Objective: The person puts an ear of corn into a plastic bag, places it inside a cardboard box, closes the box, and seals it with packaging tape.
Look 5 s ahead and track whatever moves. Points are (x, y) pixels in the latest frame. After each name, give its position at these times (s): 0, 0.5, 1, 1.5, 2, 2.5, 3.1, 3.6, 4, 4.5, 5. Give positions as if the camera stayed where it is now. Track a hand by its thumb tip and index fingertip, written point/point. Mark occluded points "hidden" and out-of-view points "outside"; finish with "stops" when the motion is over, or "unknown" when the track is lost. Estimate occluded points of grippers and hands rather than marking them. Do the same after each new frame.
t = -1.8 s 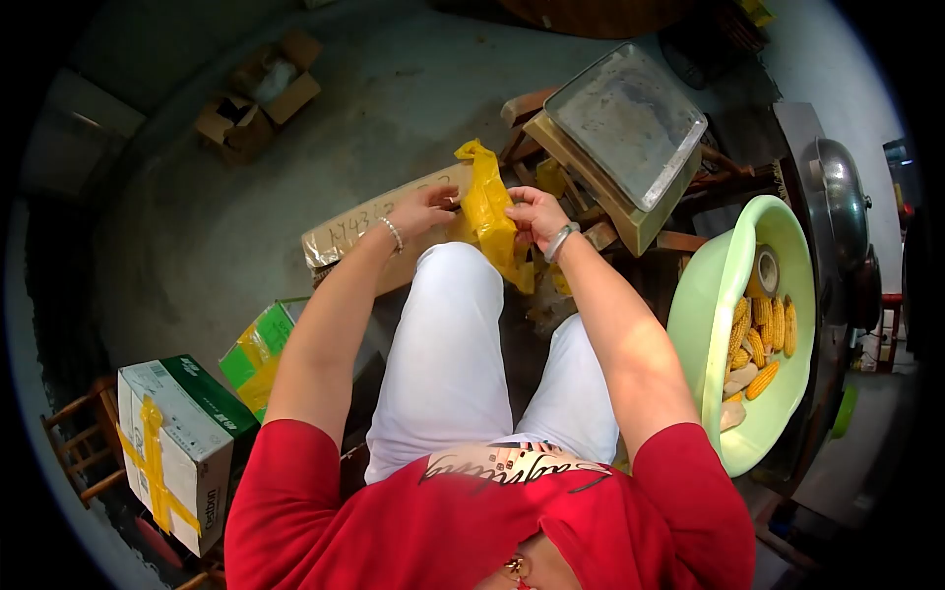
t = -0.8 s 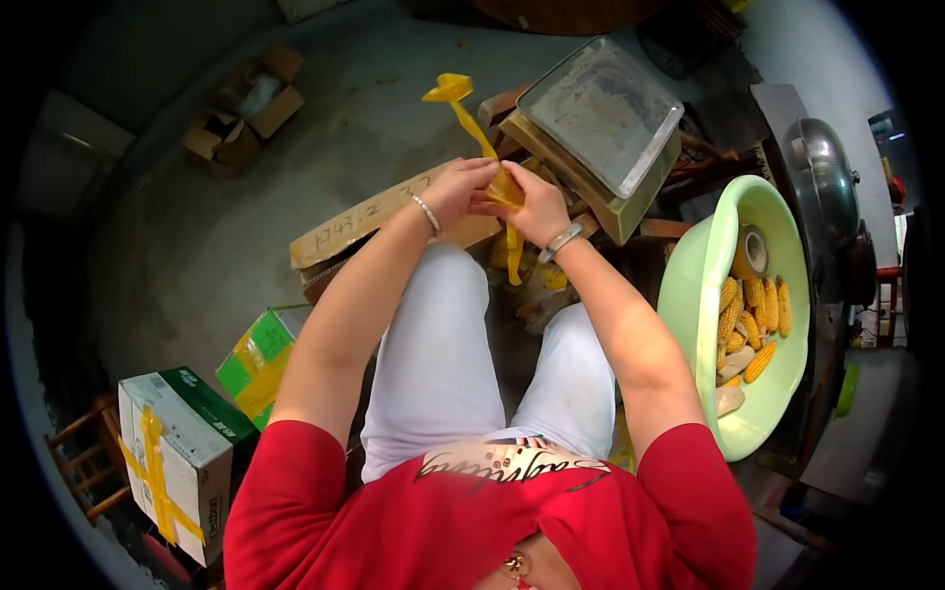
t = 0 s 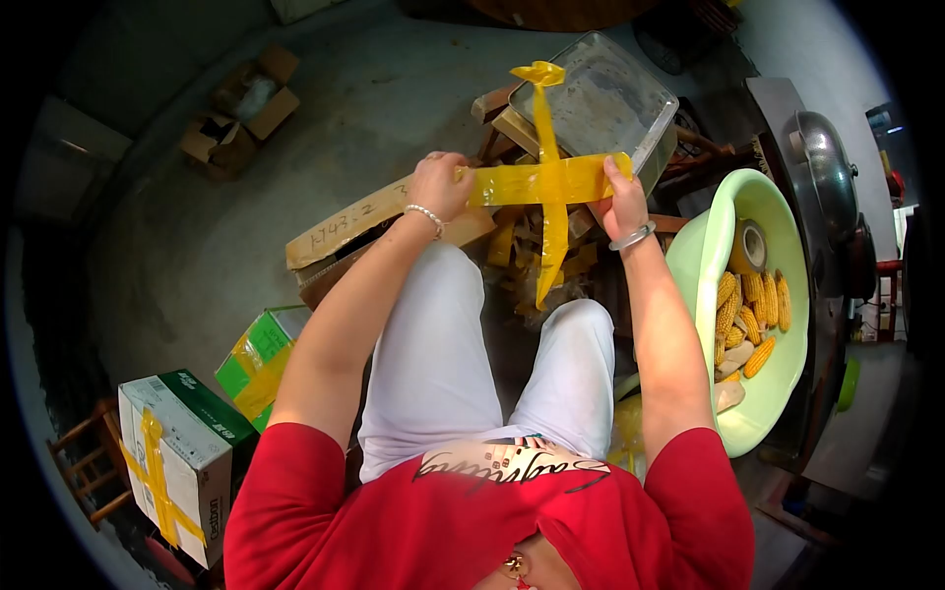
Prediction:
long crumpled yellow tape strip: (549, 180) (561, 197) (550, 193) (556, 189) (559, 243) (584, 230) (569, 211) (577, 197) (543, 207) (537, 231) (571, 202)
left hand: (472, 167)/(460, 154) (547, 170)/(538, 188) (527, 158)/(530, 171) (560, 215)/(568, 207) (535, 171)/(524, 151) (474, 149)/(476, 139) (520, 183)/(519, 189) (424, 116)/(448, 123) (500, 161)/(498, 163) (526, 166)/(530, 163) (530, 149)/(518, 145)
right hand: (608, 160)/(598, 158) (597, 174)/(583, 179) (582, 189)/(574, 183) (575, 165)/(575, 149) (568, 191)/(569, 179) (587, 194)/(584, 186) (580, 192)/(579, 184) (599, 208)/(598, 200) (570, 226)/(563, 218) (576, 179)/(564, 161) (572, 176)/(565, 171)

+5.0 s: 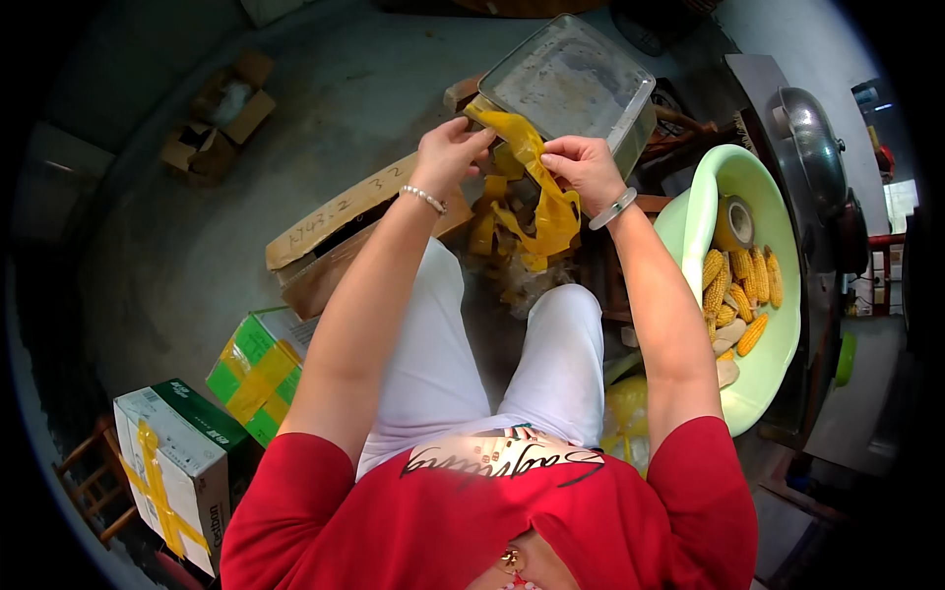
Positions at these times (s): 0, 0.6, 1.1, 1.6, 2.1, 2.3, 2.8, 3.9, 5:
long crumpled yellow tape strip: (543, 184) (510, 168) (490, 175) (488, 172) (515, 191) (522, 196) (495, 191) (476, 177) (545, 211)
left hand: (498, 133)/(487, 130) (502, 154)/(499, 158) (471, 141)/(476, 139) (466, 144)/(469, 140) (469, 155)/(481, 153) (498, 168)/(507, 170) (471, 152)/(476, 152) (445, 149)/(452, 147) (545, 221)/(532, 214)
right hand: (542, 157)/(536, 153) (530, 151)/(525, 147) (513, 155)/(505, 134) (505, 157)/(502, 159) (517, 145)/(514, 152) (520, 146)/(519, 150) (517, 188)/(529, 183) (495, 234)/(509, 183) (563, 169)/(556, 164)

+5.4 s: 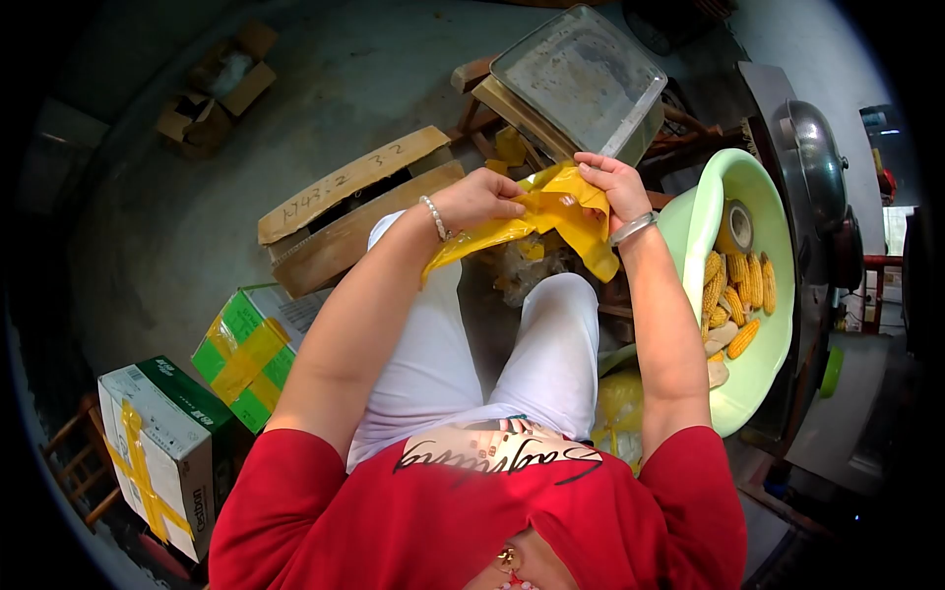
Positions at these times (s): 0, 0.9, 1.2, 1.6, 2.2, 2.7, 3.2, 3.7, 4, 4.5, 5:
long crumpled yellow tape strip: (549, 206) (558, 181) (575, 164) (609, 218) (586, 227) (569, 224) (591, 220) (593, 203) (588, 195) (584, 191) (571, 185)
left hand: (521, 212)/(526, 208) (528, 202)/(536, 198) (505, 167)/(504, 177) (579, 177)/(603, 129) (585, 208)/(592, 192) (559, 199)/(563, 184) (595, 215)/(588, 201) (608, 195)/(594, 201) (595, 182)/(580, 182) (587, 202)/(568, 191) (579, 177)/(575, 188)
right hand: (583, 163)/(574, 156) (616, 199)/(614, 189) (646, 194)/(639, 189) (651, 233)/(653, 239) (676, 239)/(657, 188) (620, 212)/(626, 202) (644, 197)/(651, 199) (618, 196)/(634, 196) (608, 199)/(618, 188) (602, 186)/(595, 182) (583, 190)/(583, 185)

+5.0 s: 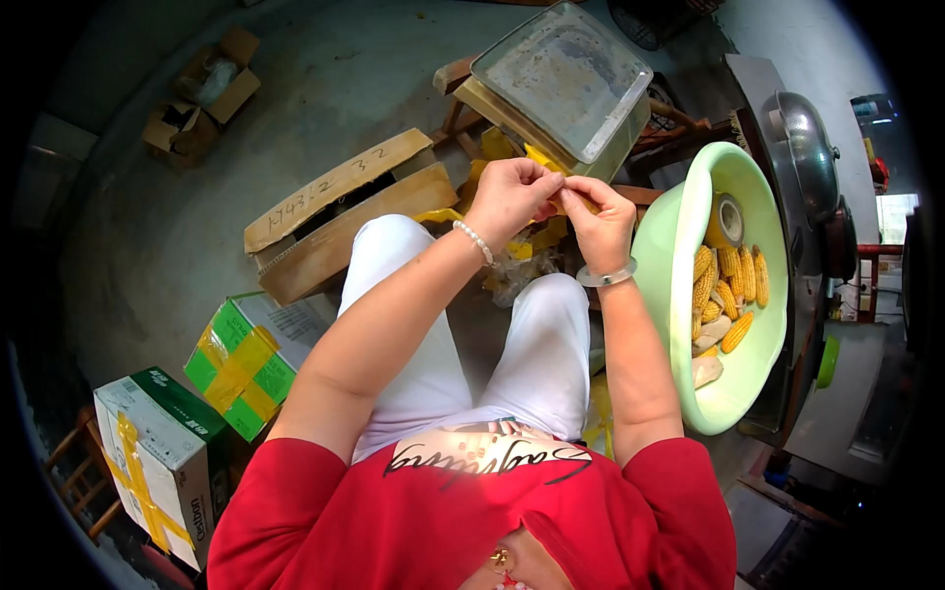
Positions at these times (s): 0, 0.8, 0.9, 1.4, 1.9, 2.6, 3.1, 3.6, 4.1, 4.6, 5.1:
long crumpled yellow tape strip: (552, 184) (551, 183) (551, 182) (554, 189) (572, 173) (551, 155) (373, 144) (470, 203) (495, 214) (492, 213) (517, 210)
short yellow tape strip: hidden hidden hidden hidden hidden hidden (632, 116) (749, 288) (704, 248) (688, 224) (689, 232)
left hand: (560, 177)/(557, 188) (558, 179)/(553, 186) (557, 178)/(552, 186) (551, 179)/(548, 184) (548, 158)/(549, 173) (536, 148)/(532, 158) (307, 143)/(306, 151) (414, 148)/(409, 156) (464, 182)/(453, 188) (469, 180)/(458, 187) (518, 236)/(499, 236)
right hand: (565, 189)/(564, 184) (565, 189)/(561, 184) (565, 188)/(560, 184) (569, 187)/(567, 181) (603, 163)/(599, 164) (573, 154)/(575, 154) (722, 139)/(722, 135) (790, 307)/(799, 308) (700, 233)/(702, 220) (682, 220)/(713, 177) (509, 179)/(536, 187)

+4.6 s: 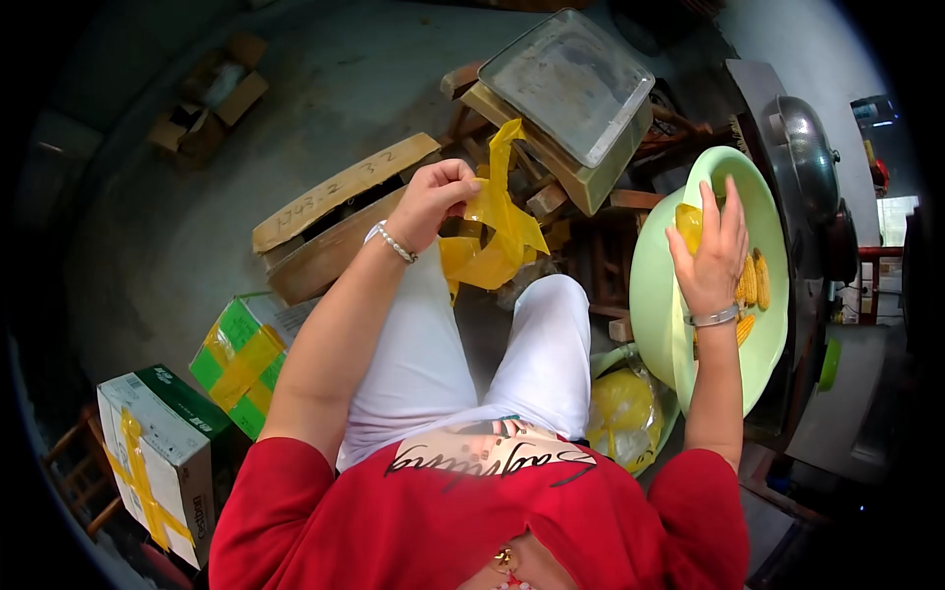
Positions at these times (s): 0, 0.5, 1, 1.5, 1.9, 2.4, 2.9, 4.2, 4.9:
long crumpled yellow tape strip: (499, 214) (522, 212) (559, 179) (762, 214) (823, 230) (823, 242) (809, 186) (719, 73) (600, 98)
yellow tape strip: hidden hidden (483, 257) (460, 172) (669, 168) (702, 329) (698, 322) (680, 295) hidden
left hand: (477, 182)/(467, 188) (524, 236)/(506, 236) (498, 192)/(493, 201) (422, 161)/(418, 170) (684, 264)/(678, 254) (695, 329)/(695, 320) (693, 315)/(706, 308) (694, 305)/(661, 244) (560, 125)/(545, 100)
right hand: (682, 221)/(711, 179) (515, 182)/(541, 189) (604, 157)/(601, 167) (820, 230)/(818, 236) (866, 294)/(863, 295) (850, 273)/(846, 272) (842, 201)/(839, 195) (833, 64)/(822, 49) (611, 115)/(598, 112)

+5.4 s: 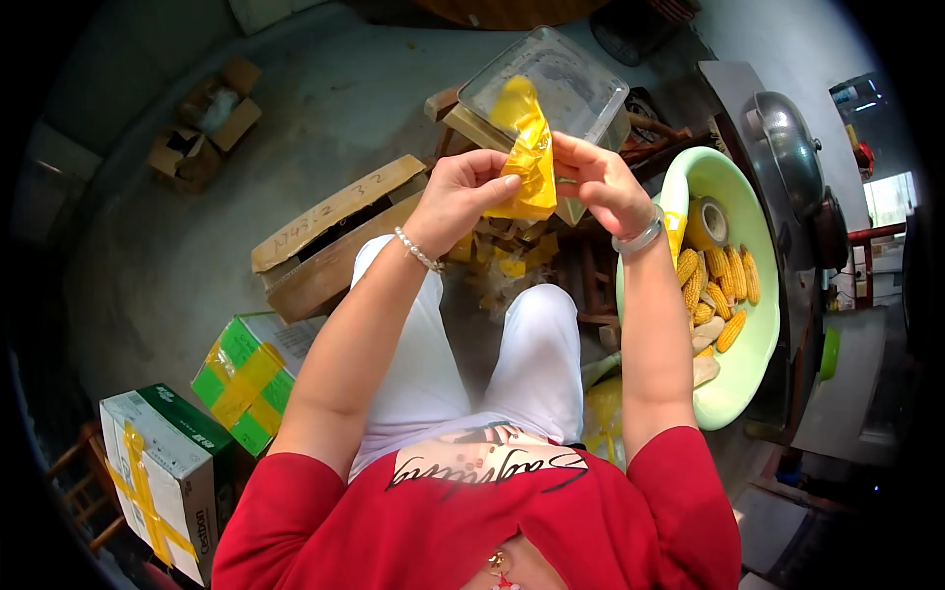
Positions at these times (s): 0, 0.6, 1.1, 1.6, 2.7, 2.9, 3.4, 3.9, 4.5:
long crumpled yellow tape strip: (527, 155) (478, 198) (431, 174) (429, 164) (411, 167) (389, 179) (387, 183) (386, 174) (371, 180)
left hand: (519, 180)/(525, 170) (453, 219)/(477, 213) (411, 185)/(419, 179) (391, 181)/(400, 176) (379, 182)/(386, 167) (382, 162)/(380, 162) (374, 172)/(377, 175) (373, 186)/(376, 184) (354, 166)/(356, 169)
right hand: (583, 186)/(540, 136) (504, 146)/(461, 106) (480, 94)/(468, 77) (537, 36)/(517, 10) (431, 137)/(432, 141) (405, 155)/(409, 156) (406, 164)/(384, 148) (397, 136)/(396, 140) (387, 159)/(385, 154)

